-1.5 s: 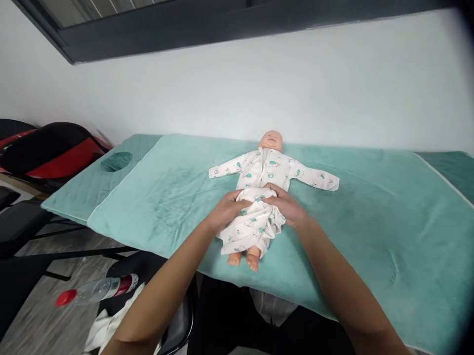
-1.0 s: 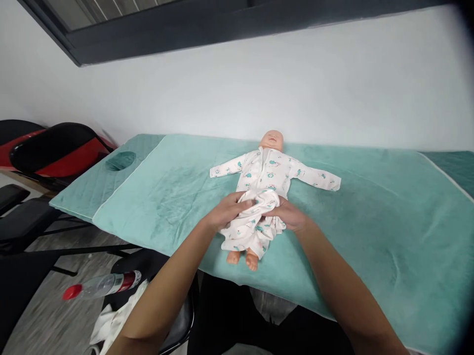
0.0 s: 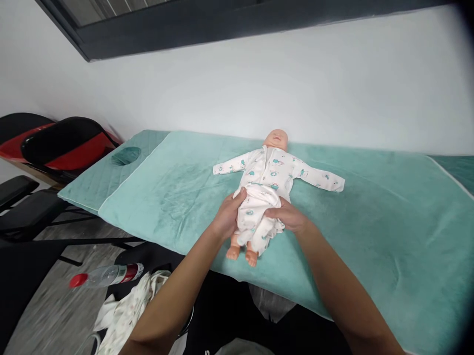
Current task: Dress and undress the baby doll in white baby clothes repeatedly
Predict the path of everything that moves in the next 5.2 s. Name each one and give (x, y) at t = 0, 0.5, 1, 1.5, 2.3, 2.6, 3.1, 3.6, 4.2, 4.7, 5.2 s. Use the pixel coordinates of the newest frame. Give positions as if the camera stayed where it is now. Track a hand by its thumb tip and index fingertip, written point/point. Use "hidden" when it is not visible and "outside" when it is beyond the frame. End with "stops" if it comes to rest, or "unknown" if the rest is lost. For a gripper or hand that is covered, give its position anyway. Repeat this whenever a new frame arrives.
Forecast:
white printed baby pants: (256, 216) (243, 225) (234, 248) (230, 254) (239, 232) (244, 233) (244, 233) (244, 233) (240, 236) (249, 217) (258, 211)
white printed baby shirt: (270, 168) (270, 168) (270, 168) (270, 168) (270, 168) (263, 173) (265, 177) (265, 180) (267, 172) stops
baby doll: (267, 177) (266, 182) (263, 189) (263, 188) (264, 183) (264, 183) (264, 183) (264, 183) (264, 183) (264, 183) (266, 174)
left hand: (246, 190)/(257, 193) (235, 205)/(242, 203) (223, 250)/(224, 241) (221, 254)/(225, 247) (231, 191)/(231, 198) (251, 204)/(251, 184) (231, 172)/(230, 176) (221, 178)/(223, 177) (232, 206)/(230, 205) (244, 173)/(241, 177) (250, 169)/(247, 172)
right hand: (262, 213)/(253, 204) (242, 215)/(238, 211) (233, 234)/(239, 225) (226, 242)/(235, 231) (253, 219)/(243, 200) (275, 193)/(276, 184) (295, 182)/(300, 177) (321, 209)/(331, 206) (263, 222)/(265, 220) (275, 191)/(274, 194) (285, 168)/(290, 175)

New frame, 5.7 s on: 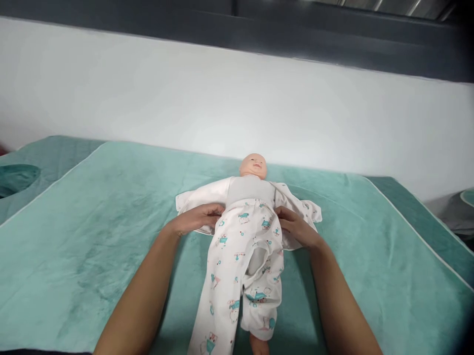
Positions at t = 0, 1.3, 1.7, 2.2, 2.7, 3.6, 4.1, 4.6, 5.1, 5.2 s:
white printed baby pants: (243, 261) (246, 269) (244, 265) (245, 255) (246, 253) (246, 253) (245, 256) (247, 253) (245, 255) (246, 257)
baby doll: (249, 207) (250, 208) (249, 207) (248, 205) (248, 203) (248, 206) (249, 209) (248, 204) (253, 218) (253, 218)
left hand: (223, 222)/(227, 221) (228, 213)/(226, 210) (228, 208)/(226, 208) (228, 189)/(224, 192) (223, 200)/(229, 200) (226, 201)/(227, 199) (230, 215)/(234, 206) (233, 208)/(231, 200) (219, 232)/(218, 221) (221, 249)/(222, 237)
right hand: (274, 220)/(274, 220) (273, 216)/(278, 212) (277, 211)/(273, 208) (271, 190)/(270, 193) (270, 194)/(268, 193) (272, 194)/(271, 195) (272, 213)/(264, 206) (269, 205)/(266, 203) (278, 263)/(281, 269) (278, 306)/(277, 311)

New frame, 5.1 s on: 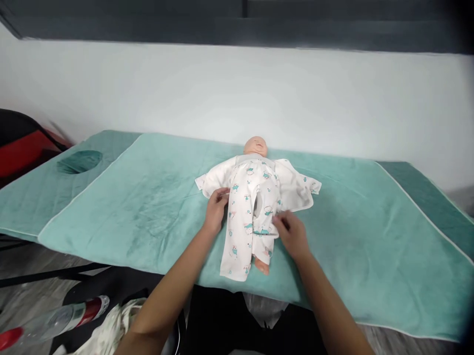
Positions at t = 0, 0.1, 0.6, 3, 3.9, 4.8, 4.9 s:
white printed baby pants: (250, 214) (251, 216) (253, 216) (261, 225) (258, 240) stops
white printed baby shirt: (258, 179) (258, 179) (258, 179) (258, 179) (256, 188) (257, 194) (257, 193)
left hand: (230, 197)/(230, 190) (232, 208)/(232, 201) (233, 215)/(234, 210) unknown
right hand: (276, 218)/(278, 224) (274, 247)/(273, 252) (270, 280)/(267, 283) (282, 213)/(276, 218) (299, 180)/(302, 189) (280, 174)/(277, 181) (278, 172)/(276, 176)

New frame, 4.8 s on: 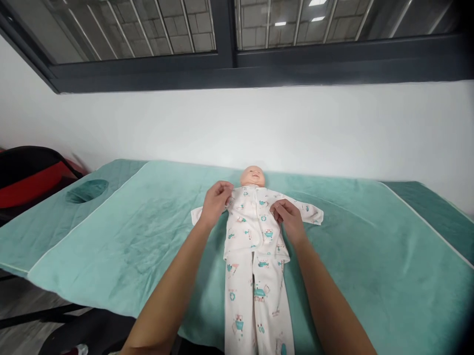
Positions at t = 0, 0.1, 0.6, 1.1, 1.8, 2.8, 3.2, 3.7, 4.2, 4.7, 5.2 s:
left hand: (237, 191)/(239, 192) (238, 184)/(239, 186) (247, 184)/(250, 187) (253, 183)/(254, 186) (257, 187)/(255, 188) (251, 187)/(252, 185) (251, 189)/(257, 188) (253, 189)/(256, 190) (254, 188)/(257, 190) (253, 185)/(259, 186) (252, 185)/(257, 185)
right hand: (274, 205)/(272, 211) (272, 202)/(271, 206) (254, 191)/(258, 199) (256, 185)/(256, 187) (258, 192)/(256, 192) (257, 191)/(260, 194) (254, 207)/(261, 211) (258, 202)/(265, 209) (259, 201)/(262, 209) stops

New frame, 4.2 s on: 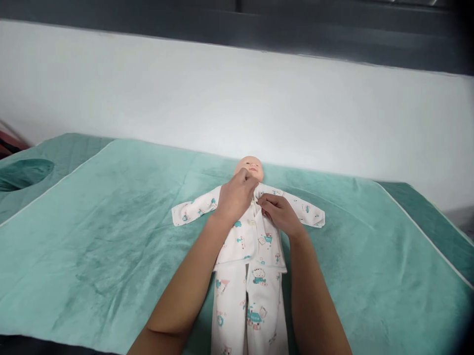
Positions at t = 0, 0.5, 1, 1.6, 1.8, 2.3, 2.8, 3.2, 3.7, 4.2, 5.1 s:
left hand: (255, 185)/(257, 187) (255, 181)/(261, 183) (252, 181)/(258, 181) (252, 183)/(254, 185) (252, 182)/(255, 184) (253, 183)/(257, 179) (251, 185)/(258, 184) (253, 183)/(254, 184) (250, 181)/(252, 181) (253, 204)/(251, 207) (249, 200)/(250, 201)
right hand: (260, 202)/(264, 212) (260, 199)/(265, 211) (260, 198)/(265, 211) (260, 197)/(265, 209) (264, 190)/(259, 189) (259, 189)/(256, 186) (260, 188)/(258, 188) (259, 188)/(258, 187) (260, 191)/(264, 200) (258, 206)/(260, 213) (255, 205)/(255, 206)

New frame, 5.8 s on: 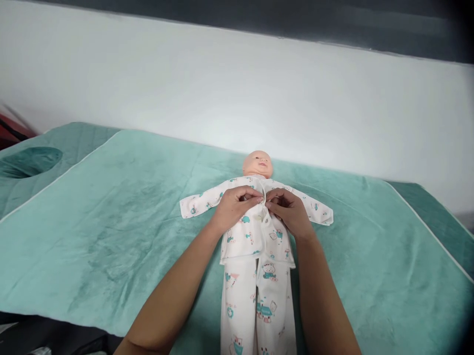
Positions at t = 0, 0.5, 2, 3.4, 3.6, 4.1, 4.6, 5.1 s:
left hand: (263, 198)/(262, 200) (263, 199)/(264, 202) (254, 202)/(256, 195) (257, 198)/(259, 196) (257, 200)/(262, 197) (255, 204)/(258, 201) (255, 202)/(255, 200) (252, 199)/(264, 199)
right hand: (267, 203)/(267, 200) (265, 203)/(267, 197) (262, 205)/(259, 196) (264, 201)/(262, 195) (265, 201)/(263, 196) (262, 202)/(262, 192) (262, 206)/(259, 195) (266, 199)/(266, 195)

